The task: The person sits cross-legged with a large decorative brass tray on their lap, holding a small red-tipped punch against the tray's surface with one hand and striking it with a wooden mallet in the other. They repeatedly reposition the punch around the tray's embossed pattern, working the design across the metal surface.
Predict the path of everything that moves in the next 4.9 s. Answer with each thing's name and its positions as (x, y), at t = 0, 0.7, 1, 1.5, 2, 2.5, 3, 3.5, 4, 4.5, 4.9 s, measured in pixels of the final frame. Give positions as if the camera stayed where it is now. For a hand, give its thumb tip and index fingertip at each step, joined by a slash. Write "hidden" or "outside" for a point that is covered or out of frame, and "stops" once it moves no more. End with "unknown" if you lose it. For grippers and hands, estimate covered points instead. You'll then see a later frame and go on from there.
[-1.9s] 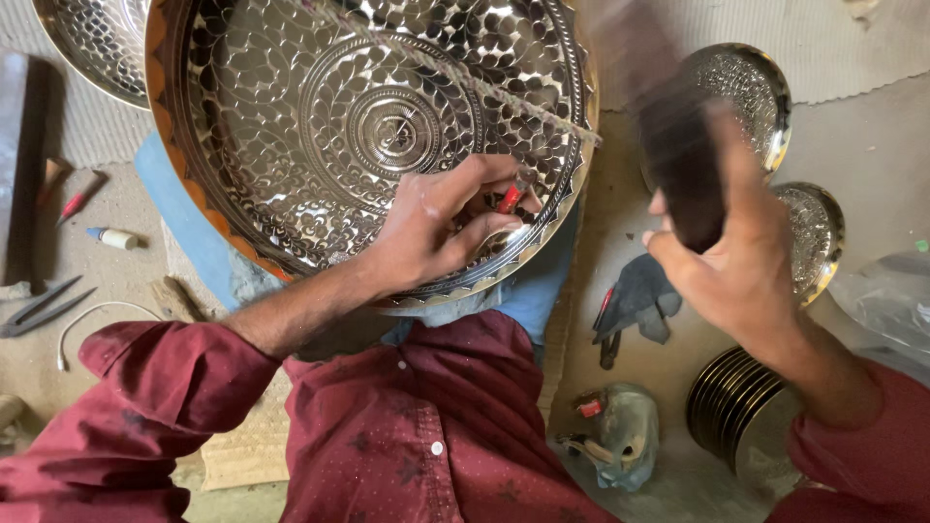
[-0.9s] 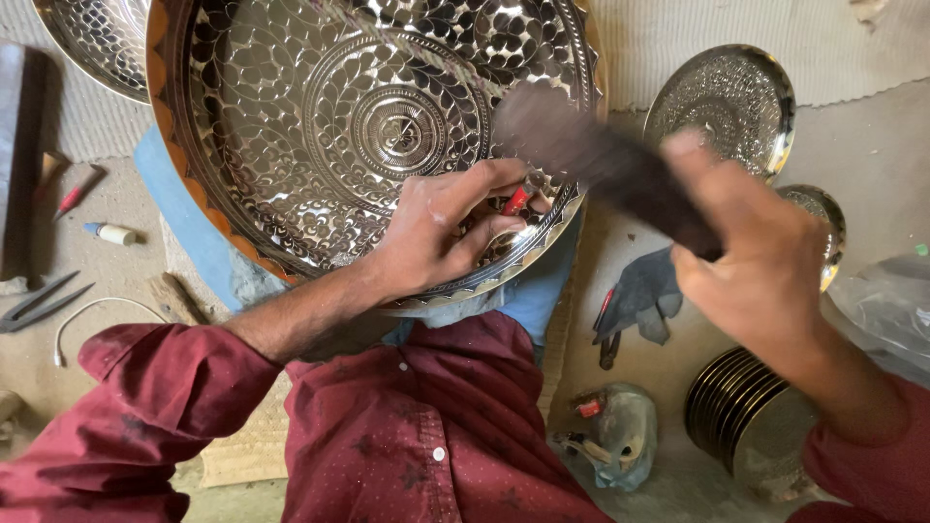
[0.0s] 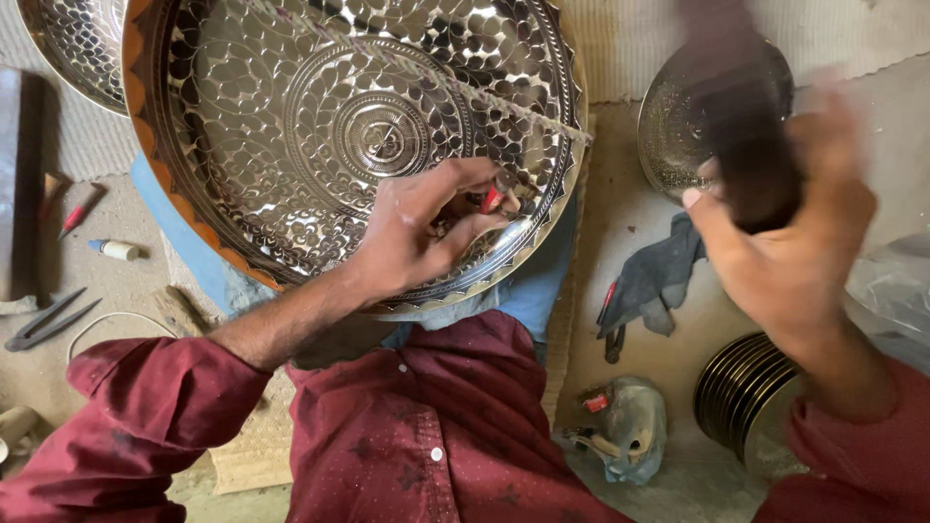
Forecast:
dark wooden mallet: (738, 109) (659, 106) (618, 172) (621, 120) (647, 129) (593, 172) (626, 157) (638, 204) (635, 196) (712, 167) (696, 173)
small red-banded metal punch: (494, 198) (486, 186) (487, 192) (493, 186) (496, 185) (494, 196) (495, 195) (521, 224) (519, 217) stops
left hand: (494, 222)/(493, 175) (491, 207)/(479, 166) (492, 208)/(489, 171) (497, 203)/(492, 163) (494, 206)/(491, 165) (491, 212)/(500, 172) (505, 216)/(509, 174) (510, 236)/(541, 198) (515, 244)/(536, 194) (513, 245)/(529, 195) (519, 244)/(538, 193)
right hand: (692, 188)/(790, 91) (651, 203)/(711, 78) (683, 180)/(611, 126) (659, 207)/(684, 86) (666, 203)/(680, 103) (676, 207)/(624, 140) (627, 248)/(681, 160) (668, 259)/(693, 191) (682, 254)/(695, 175) (687, 263)/(766, 153) (689, 264)/(731, 160)

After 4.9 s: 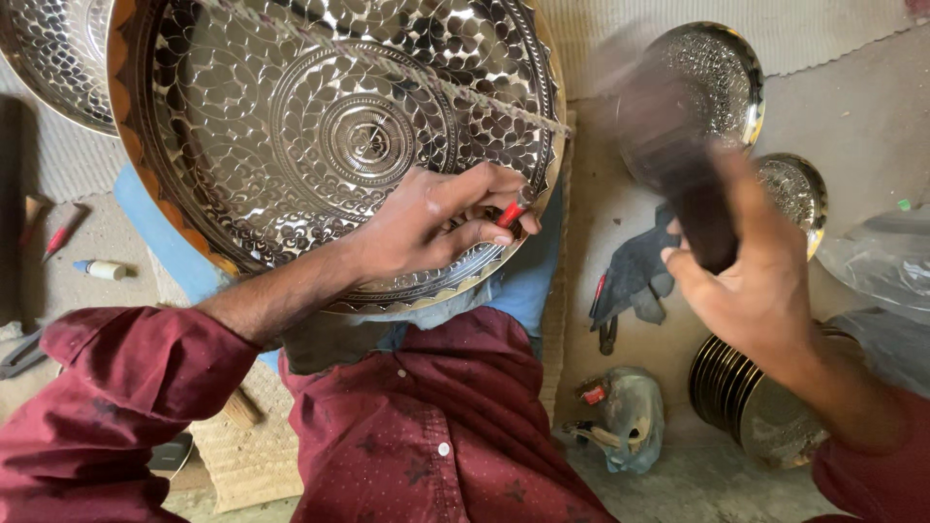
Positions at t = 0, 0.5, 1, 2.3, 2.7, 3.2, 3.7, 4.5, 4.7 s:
dark wooden mallet: (676, 160) (643, 191) (780, 142) (563, 156) (569, 106) (604, 183) (574, 148) (572, 170) (594, 177)
small red-banded metal punch: (513, 212) (514, 213) (510, 203) (454, 205) (460, 202) (460, 215) (467, 204) (469, 207) (462, 208)
large embossed brass tray: (341, 123) (347, 125) (347, 125) (315, 130) (323, 132) (320, 137) (329, 136) stops
left hand: (509, 240)/(525, 188) (508, 237)/(520, 190) (506, 225)/(509, 175) (464, 214)/(452, 178) (468, 222)/(456, 180) (462, 230)/(457, 197) (474, 223)/(469, 179) (476, 226)/(467, 184) (473, 216)/(461, 185)
right hand: (675, 248)/(709, 144) (697, 251)/(664, 176) (681, 221)/(717, 170) (617, 182)/(618, 111) (624, 193)/(635, 73) (669, 174)/(573, 146) (647, 190)/(619, 101) (665, 189)/(600, 134) (653, 182)/(592, 132)

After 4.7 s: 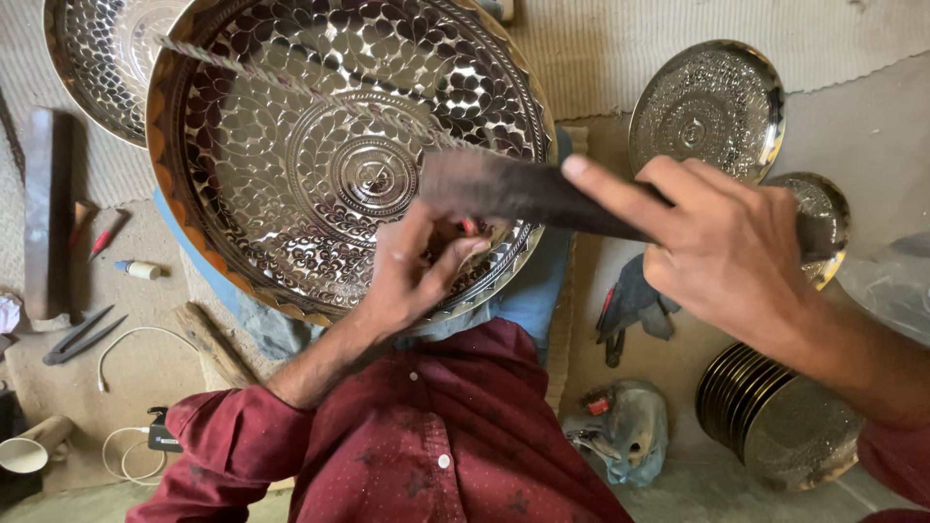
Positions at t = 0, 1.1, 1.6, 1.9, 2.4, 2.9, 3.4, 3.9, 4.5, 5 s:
dark wooden mallet: (596, 200) (561, 191) (578, 193) (598, 136) (602, 195) (614, 135) (579, 180) (729, 116) (561, 173) (614, 132)
small red-banded metal punch: (468, 225) (466, 221) (472, 223) (478, 217) (480, 222) (474, 214) (471, 210) (473, 201) (476, 203) (484, 201)
left hand: (478, 232)/(468, 203) (475, 230)/(460, 199) (484, 230)/(474, 197) (487, 233)/(475, 196) (487, 235)/(482, 205) (482, 230)/(473, 194) (482, 225)/(474, 194) (480, 219)/(471, 176) (482, 214)/(481, 184) (483, 222)/(483, 177)
right hand: (655, 206)/(592, 159) (648, 189)/(566, 160) (648, 205)/(596, 143) (645, 203)/(656, 122) (666, 198)/(587, 161) (654, 212)/(667, 125) (667, 189)/(614, 154) (643, 193)/(701, 126) (632, 196)/(609, 134) (632, 211)/(668, 109)

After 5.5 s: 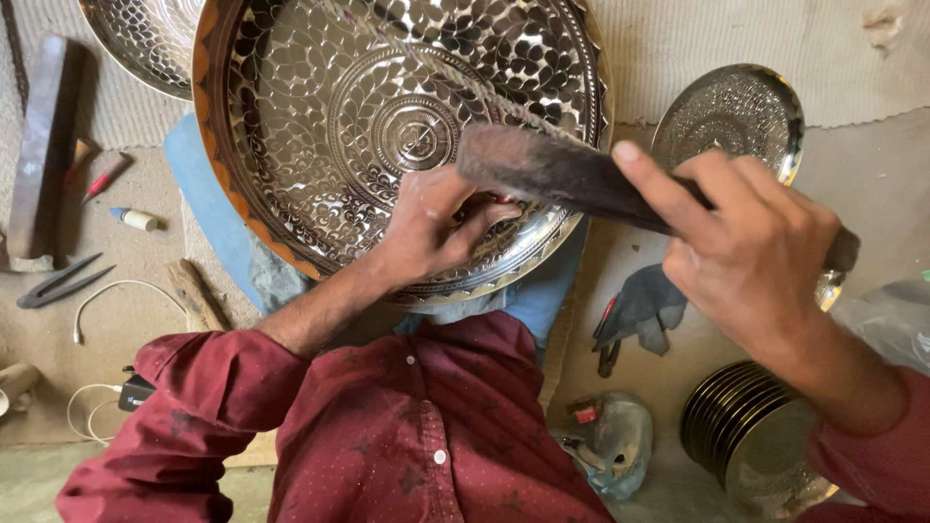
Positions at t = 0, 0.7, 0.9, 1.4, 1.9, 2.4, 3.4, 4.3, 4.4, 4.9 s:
dark wooden mallet: (625, 189) (632, 149) (623, 151) (678, 156) (650, 290) (654, 294) (658, 295) (621, 196) (579, 204) (570, 226)
small red-banded metal punch: (506, 198) (515, 185) (506, 178) (412, 106) (437, 112) (516, 134) (305, 91) (432, 226) (430, 234) (437, 250)
left hand: (514, 209)/(522, 180) (509, 209)/(517, 165) (513, 197)/(511, 156) (444, 122)/(409, 74) (454, 131)/(440, 86) (529, 156)/(551, 97) (332, 106)/(289, 59) (448, 244)/(425, 202) (447, 248)/(425, 209) (449, 259)/(425, 240)
right hand: (691, 188)/(626, 153) (677, 221)/(690, 129) (686, 199)/(688, 119) (653, 213)/(741, 154) (565, 267)/(646, 251) (562, 265)/(661, 250) (560, 272)/(639, 251) (585, 289)/(633, 223) (592, 293)/(636, 215) (599, 243)/(537, 202)

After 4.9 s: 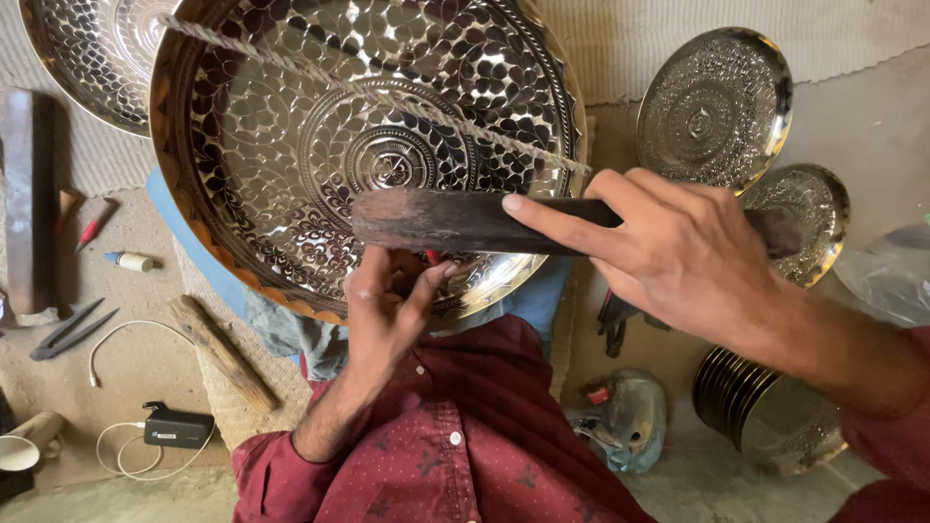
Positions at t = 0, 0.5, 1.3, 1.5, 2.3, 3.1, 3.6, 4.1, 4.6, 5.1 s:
dark wooden mallet: (559, 224) (534, 186) (533, 192) (539, 190) (573, 207) (544, 185) (580, 205) (522, 164) (573, 207) (528, 162)
small red-banded metal punch: (432, 257) (433, 248) (436, 247) (437, 247) (442, 248) (406, 241) (425, 252) (421, 244) stops
left hand: (445, 264)/(419, 249) (447, 262)/(425, 226) (452, 261)/(433, 223) (453, 261)/(434, 223) (453, 260)/(439, 228) (430, 252)/(401, 225) (432, 262)/(417, 232) (429, 256)/(415, 221) (430, 258)/(417, 223) (435, 257)/(424, 226)
right hand: (591, 235)/(523, 206) (613, 217)/(545, 147) (637, 215)/(548, 150) (635, 224)/(547, 150) (626, 213)/(544, 164) (627, 203)/(549, 154) (611, 182)/(518, 188) (598, 218)/(551, 136) (612, 212)/(538, 173) (615, 213)/(538, 173)

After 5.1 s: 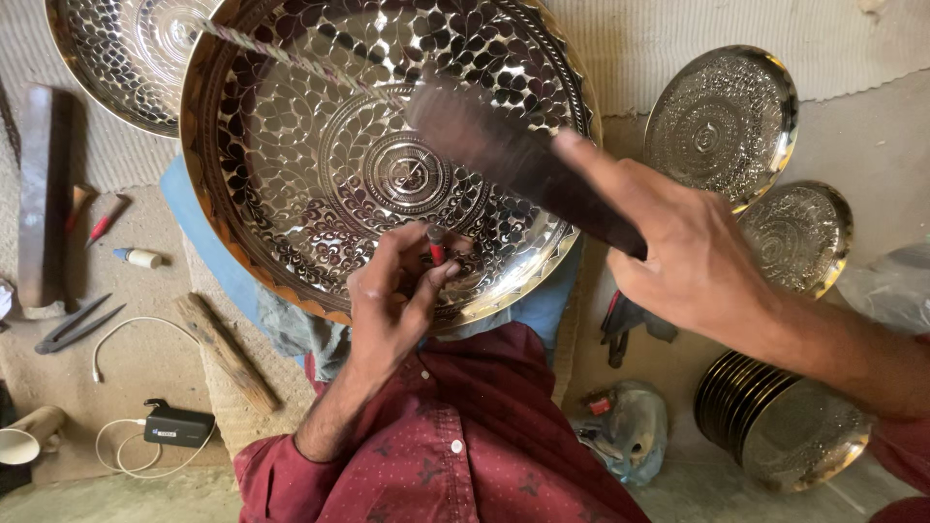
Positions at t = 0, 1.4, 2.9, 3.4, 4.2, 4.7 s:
dark wooden mallet: (538, 171) (577, 213) (591, 224) (545, 184) (540, 187) (560, 205)
right hand: (623, 224)/(548, 182) (620, 201)/(532, 185) (646, 225)/(549, 190) (629, 236)/(568, 155) (611, 228)/(572, 157) (631, 224)/(545, 171)

